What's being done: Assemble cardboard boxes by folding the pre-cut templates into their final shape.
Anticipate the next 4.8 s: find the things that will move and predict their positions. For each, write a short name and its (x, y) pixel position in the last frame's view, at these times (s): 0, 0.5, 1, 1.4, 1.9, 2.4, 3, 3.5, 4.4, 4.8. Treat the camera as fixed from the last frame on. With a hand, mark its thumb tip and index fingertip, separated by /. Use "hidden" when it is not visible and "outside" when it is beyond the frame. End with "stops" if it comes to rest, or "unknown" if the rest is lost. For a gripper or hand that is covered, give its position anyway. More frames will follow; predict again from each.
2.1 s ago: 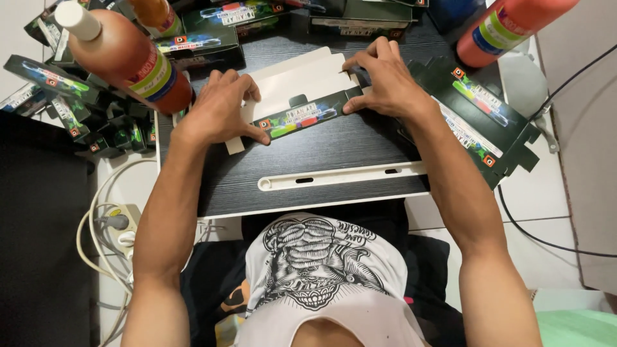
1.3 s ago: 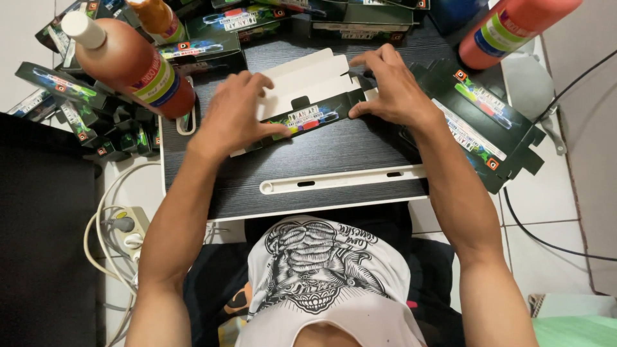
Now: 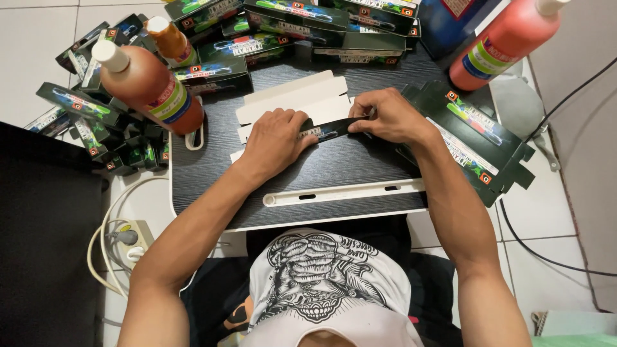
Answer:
dark green printed box template with white inside: (297, 114) (294, 117) (303, 108) (318, 97) (321, 108) (321, 105) (311, 120) (306, 152) (310, 154) (316, 153)
left hand: (318, 137)/(304, 121) (316, 140)/(306, 135) (314, 128)/(309, 127) (293, 111)/(300, 108) (276, 89)/(276, 79) (289, 94)/(282, 81) (290, 108)/(288, 100) (312, 129)/(309, 114) (291, 117)/(294, 118) (298, 134)/(296, 134)
right hand: (350, 129)/(358, 124) (350, 131)/(357, 125) (354, 103)/(365, 95) (399, 88)/(369, 45) (338, 92)/(359, 70) (341, 93)/(373, 73) (362, 75)/(368, 74) (329, 127)/(327, 89) (331, 115)/(334, 117) (338, 125)/(339, 129)

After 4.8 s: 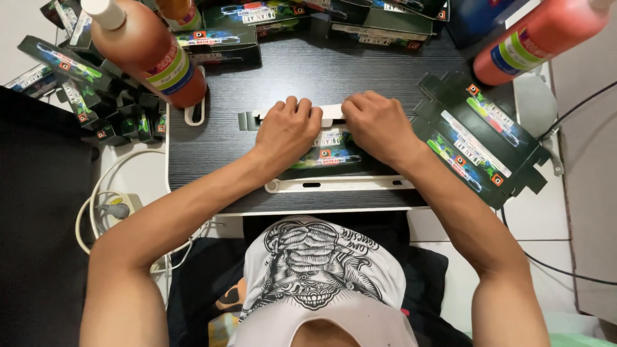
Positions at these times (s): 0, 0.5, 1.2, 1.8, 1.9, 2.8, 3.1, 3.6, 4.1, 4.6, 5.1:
dark green printed box template with white inside: (326, 141) (325, 138) (323, 138) (323, 133) (324, 129) (326, 132) (325, 130) (327, 131) (315, 108) stops
left hand: (309, 119)/(307, 119) (308, 132)/(310, 112) (303, 134)/(302, 100) (301, 126)/(305, 91) (303, 122)/(302, 95) (305, 141)/(317, 121) (310, 148)/(317, 124) (296, 128)/(312, 111) (326, 169)/(331, 123) (316, 139)/(320, 137) (312, 145)/(316, 137)
right hand: (352, 112)/(353, 116) (350, 121)/(348, 120) (350, 123)/(350, 108) (349, 112)/(342, 84) (350, 112)/(348, 89) (351, 132)/(334, 119) (351, 140)/(331, 119) (350, 124)/(346, 105) (340, 75)/(341, 75) (335, 85)/(338, 69) (336, 160)/(338, 138)

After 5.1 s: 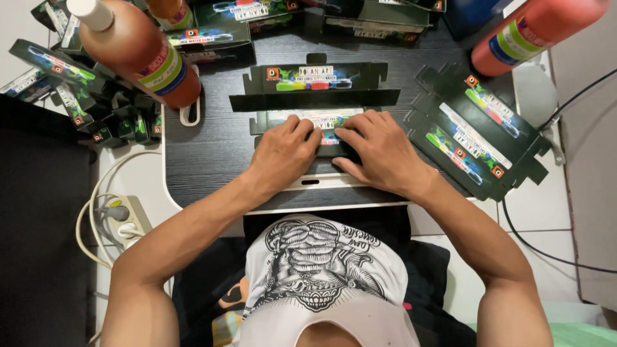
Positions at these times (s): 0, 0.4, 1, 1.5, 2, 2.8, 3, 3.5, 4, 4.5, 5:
dark green printed box template with white inside: (314, 106) (315, 102) (318, 96) (315, 95) (316, 95) (315, 95) (316, 94) (315, 91) (312, 93) (315, 95) (326, 91)
left hand: (312, 142)/(316, 133) (309, 141)/(311, 137) (311, 127)/(313, 94) (325, 157)/(316, 123) (311, 147)/(300, 123) (302, 138)/(293, 145) (302, 138)/(294, 142) (304, 138)/(287, 131) (292, 142)/(260, 126) (290, 145)/(261, 124) (323, 106)/(313, 113)
right hand: (337, 156)/(339, 134) (339, 135)/(345, 136) (335, 115)/(346, 97) (338, 146)/(330, 123) (352, 132)/(352, 121) (348, 141)/(355, 137) (339, 141)/(346, 138) (337, 134)/(353, 121) (347, 140)/(367, 119) (357, 143)/(375, 118) (439, 45)/(429, 56)

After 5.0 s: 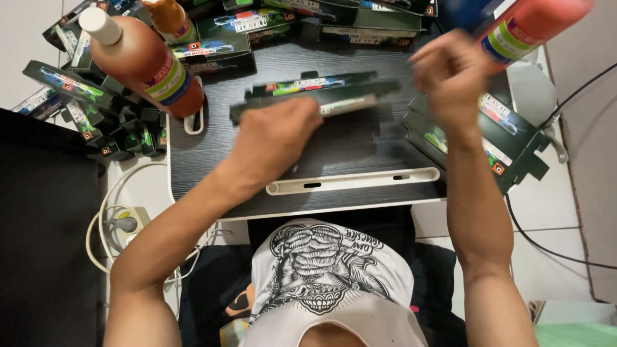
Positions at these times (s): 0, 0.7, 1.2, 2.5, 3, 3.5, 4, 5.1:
dark green printed box template with white inside: (318, 99) (336, 117) (326, 132) (329, 138) (330, 133) (333, 135) (331, 137) (338, 142)
left hand: (316, 114)/(307, 120) (288, 73)/(280, 59) (286, 88)/(287, 78) (310, 101)/(300, 86) (294, 75)/(297, 73) (304, 93)/(305, 97) (307, 100)/(295, 64) (304, 117)/(314, 97)
right hand: (425, 52)/(416, 62) (353, 99)/(365, 66) (316, 116)/(322, 83) (315, 115)/(320, 98) (315, 111)/(328, 69) (316, 111)/(329, 72) (314, 120)/(327, 80) (319, 122)/(316, 97)

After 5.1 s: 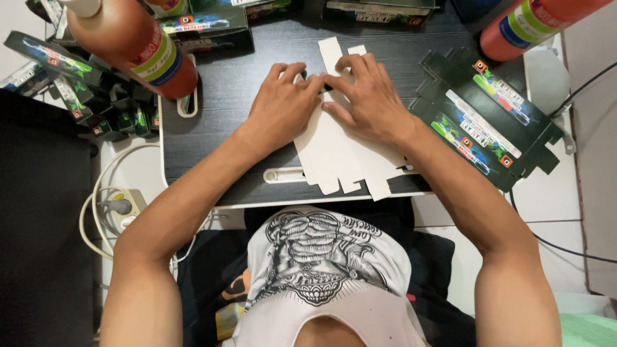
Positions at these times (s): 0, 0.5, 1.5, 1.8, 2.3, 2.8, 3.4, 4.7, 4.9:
dark green printed box template with white inside: (345, 127) (343, 119) (341, 121) (343, 114) (331, 118) (330, 118) (338, 127) (338, 117) (343, 120)
left hand: (309, 99)/(321, 78) (309, 63)/(306, 68) (318, 76)/(309, 79) (318, 60)/(317, 54) (309, 71)/(312, 19) (326, 66)/(325, 49) (332, 67)/(328, 68) (326, 51)/(318, 33) (342, 64)/(328, 54)
right hand: (325, 106)/(324, 77) (330, 88)/(374, 23) (352, 71)/(355, 54) (360, 61)/(371, 53) (348, 72)/(359, 48) (352, 63)/(355, 47) (349, 60)/(357, 52) (348, 67)/(358, 50) (351, 65)/(361, 51)

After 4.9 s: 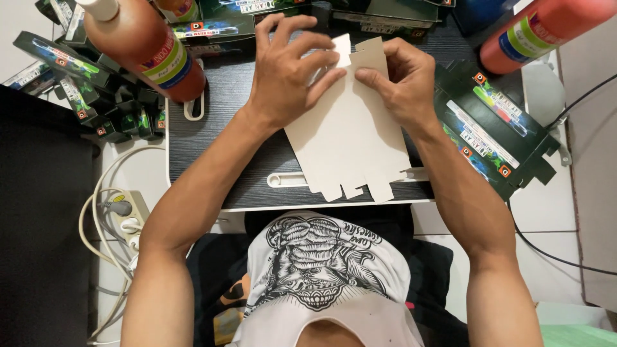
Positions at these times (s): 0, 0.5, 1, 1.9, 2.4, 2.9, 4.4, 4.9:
dark green printed box template with white inside: (347, 123) (348, 123) (346, 119) (346, 127) (344, 127) (344, 129) (327, 134) (325, 125)
left hand: (348, 69)/(335, 60) (349, 62)/(332, 69) (329, 56)/(314, 7) (345, 74)/(339, 54) (343, 65)/(336, 56) (335, 68)/(335, 54) (327, 42)/(321, 47) (324, 42)/(312, 36)
right hand: (356, 71)/(366, 58) (353, 65)/(368, 59) (353, 71)/(378, 51) (345, 68)/(353, 70) (342, 70)/(348, 66) (341, 69)/(347, 65) (339, 68)/(342, 64) (341, 63)/(344, 62)

